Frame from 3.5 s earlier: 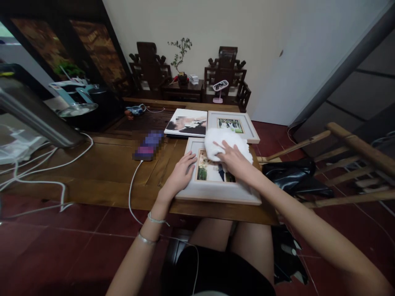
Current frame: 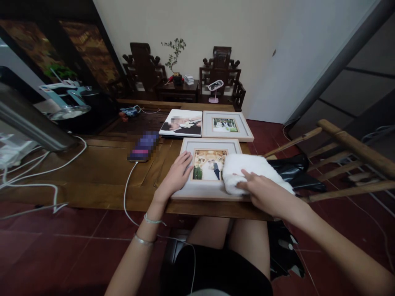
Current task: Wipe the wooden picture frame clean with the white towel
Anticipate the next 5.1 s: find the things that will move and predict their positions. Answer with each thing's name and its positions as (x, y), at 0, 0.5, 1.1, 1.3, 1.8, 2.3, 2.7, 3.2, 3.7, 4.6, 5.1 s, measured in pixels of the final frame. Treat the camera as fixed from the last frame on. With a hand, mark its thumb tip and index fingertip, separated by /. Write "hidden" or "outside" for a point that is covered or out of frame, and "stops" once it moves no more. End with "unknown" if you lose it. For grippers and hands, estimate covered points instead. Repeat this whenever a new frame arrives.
white folded towel: (254, 175) (239, 141) (241, 189) (235, 169) (232, 152) (232, 182) (230, 146) (235, 175) (223, 151) (208, 160) (213, 176)
right hand: (256, 192)/(236, 188) (236, 152)/(226, 147) (250, 209)/(227, 207) (236, 186)/(219, 180) (228, 166)/(217, 163) (233, 200)/(216, 197) (229, 161)/(216, 153) (233, 194)/(218, 191) (220, 164)/(207, 157) (201, 174)/(193, 173) (211, 194)/(201, 195)

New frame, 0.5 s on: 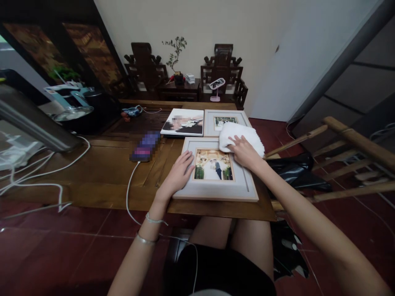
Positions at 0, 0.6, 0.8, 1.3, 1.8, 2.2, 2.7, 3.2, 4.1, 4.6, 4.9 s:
white folded towel: (241, 140) (244, 190) (237, 169) (235, 152) (234, 182) (232, 145) (237, 175) (225, 150) (210, 160) (215, 176) (258, 174)
right hand: (238, 151)/(228, 146) (253, 210)/(230, 207) (239, 186)/(221, 180) (230, 166)/(219, 162) (236, 200)/(218, 197) (231, 160)/(218, 153) (235, 194)/(220, 191) (222, 163)/(209, 157) (202, 174)/(195, 173) (213, 194)/(203, 195) (252, 189)/(242, 190)

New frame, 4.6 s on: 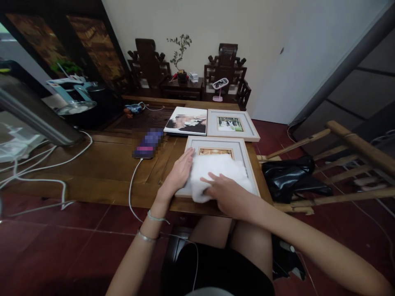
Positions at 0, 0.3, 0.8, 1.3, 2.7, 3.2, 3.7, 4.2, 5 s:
white folded towel: (218, 176) (261, 175) (213, 141) (247, 149) (236, 184) (250, 170) (270, 170) (253, 192) (253, 192)
wooden frame with golden wedding photo: (217, 164) (217, 164) (217, 164) (217, 164) (217, 164) (217, 165) (208, 157) (231, 114) (260, 121)
wooden frame with green wedding photo: (230, 123) (230, 123) (230, 123) (230, 123) (230, 123) (230, 123) (230, 123) (224, 123) (216, 122)
left hand: (192, 157)/(196, 150) (198, 164)/(199, 155) (197, 163)/(199, 156) (196, 163)/(198, 155) (196, 163)/(198, 154) (193, 163)/(188, 155) (172, 159)/(176, 161) (191, 113)/(197, 111) (218, 136)/(219, 133)
right hand: (216, 194)/(206, 194) (255, 190)/(245, 191) (212, 152)/(204, 153) (245, 163)/(235, 163) (243, 202)/(225, 206) (262, 193)/(240, 186) (288, 193)/(272, 192) (299, 150)/(268, 158) (292, 141)/(293, 131)

